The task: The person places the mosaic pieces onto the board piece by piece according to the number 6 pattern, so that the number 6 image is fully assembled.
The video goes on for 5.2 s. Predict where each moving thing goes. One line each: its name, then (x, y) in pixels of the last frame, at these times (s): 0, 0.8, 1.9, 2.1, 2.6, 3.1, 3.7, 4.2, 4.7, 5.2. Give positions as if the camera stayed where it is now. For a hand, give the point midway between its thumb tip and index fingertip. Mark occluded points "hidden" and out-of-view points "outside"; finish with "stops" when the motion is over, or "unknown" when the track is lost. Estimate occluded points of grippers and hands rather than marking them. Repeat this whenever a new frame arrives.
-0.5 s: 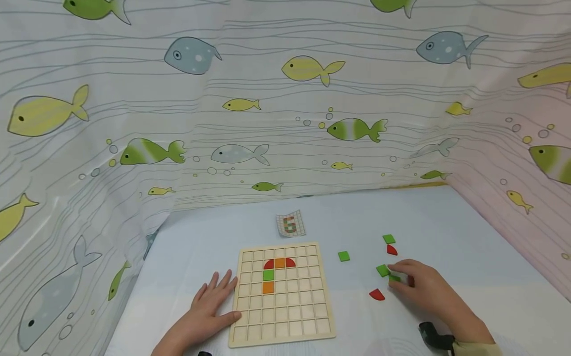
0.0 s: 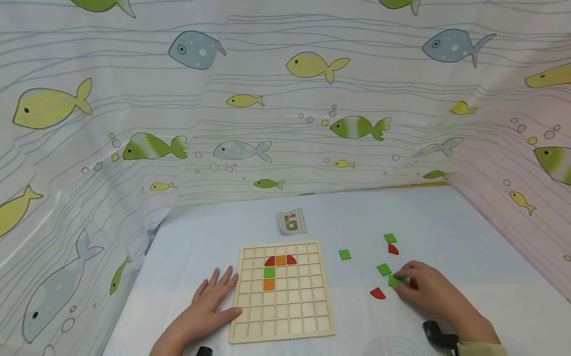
green square tile: (394, 281) (343, 280) (291, 282) (286, 282) (282, 284) stops
right hand: (390, 288) (341, 285) (285, 285) (280, 287) (276, 290) (275, 288) (296, 282) (337, 269) (372, 255) (391, 252)

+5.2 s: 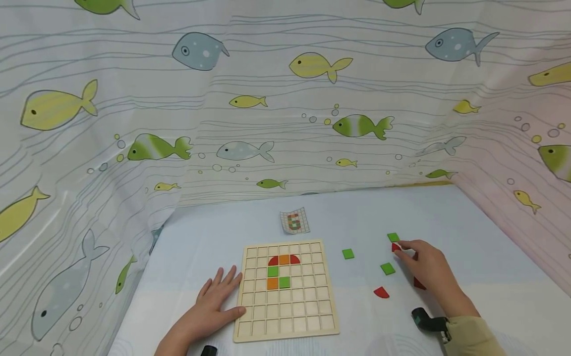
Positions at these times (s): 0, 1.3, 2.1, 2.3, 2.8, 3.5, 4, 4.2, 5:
red quarter-circle tile: (396, 248) (389, 246) (345, 261) (334, 263) (310, 271) (299, 280) stops
right hand: (394, 251) (383, 252) (337, 267) (326, 269) (303, 278) (291, 286) (288, 289) (287, 289) (323, 277)

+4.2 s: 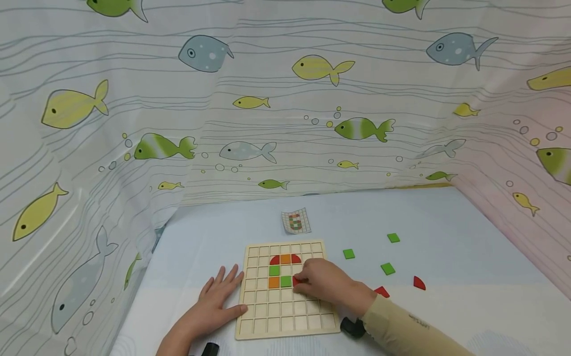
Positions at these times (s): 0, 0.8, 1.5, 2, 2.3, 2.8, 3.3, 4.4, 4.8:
green square tile: (388, 269) (388, 269) (388, 269) (388, 267) (389, 268) (386, 270) (382, 269) (317, 293) (303, 294)
right hand: (288, 287) (324, 276) (367, 266) (382, 267) (384, 270) (382, 274) (379, 273) (310, 295) (295, 298)

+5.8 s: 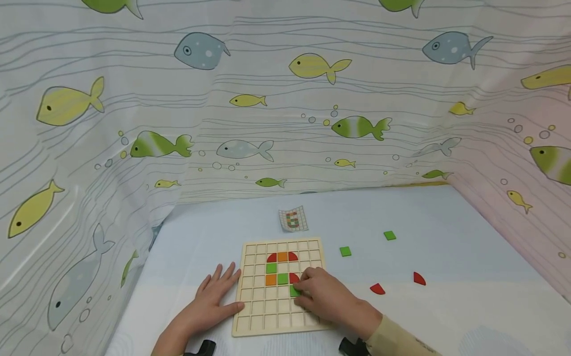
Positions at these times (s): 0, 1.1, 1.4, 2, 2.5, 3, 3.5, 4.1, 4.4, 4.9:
red quarter-circle tile: (418, 279) (418, 279) (418, 279) (418, 277) (418, 276) (408, 273) (404, 274) (394, 276) (381, 276) (347, 283)
right hand: (289, 297) (340, 282) (360, 275) (401, 271) (416, 281) (399, 276) (398, 279) (387, 280) (374, 282) (341, 288)

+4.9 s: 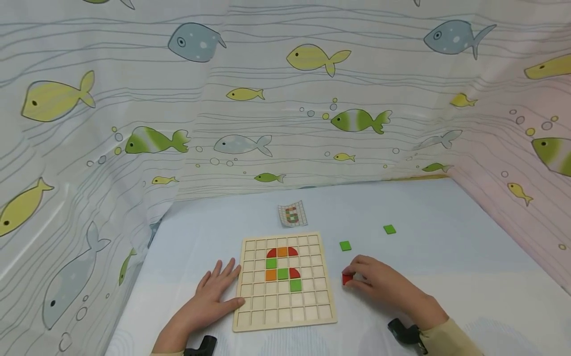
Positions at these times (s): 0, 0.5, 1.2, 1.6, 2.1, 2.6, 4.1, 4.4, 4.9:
red quarter-circle tile: (347, 279) (318, 289) (300, 297) stops
right hand: (341, 284) (312, 293) (291, 304) (287, 306) (287, 305) (293, 300) (335, 250) (338, 249) (341, 251)

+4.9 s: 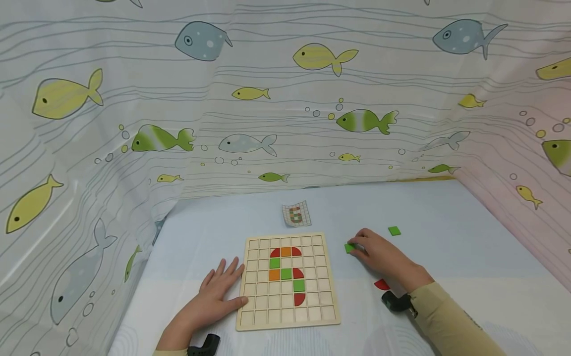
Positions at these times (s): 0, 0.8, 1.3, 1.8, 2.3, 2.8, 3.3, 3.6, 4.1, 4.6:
green square tile: (350, 248) (338, 259) (322, 276) (302, 290) (290, 296) (288, 299) stops
right hand: (345, 252) (334, 263) (318, 281) (298, 295) (283, 300) (282, 304) (281, 309) (281, 310) (287, 298) (317, 288)

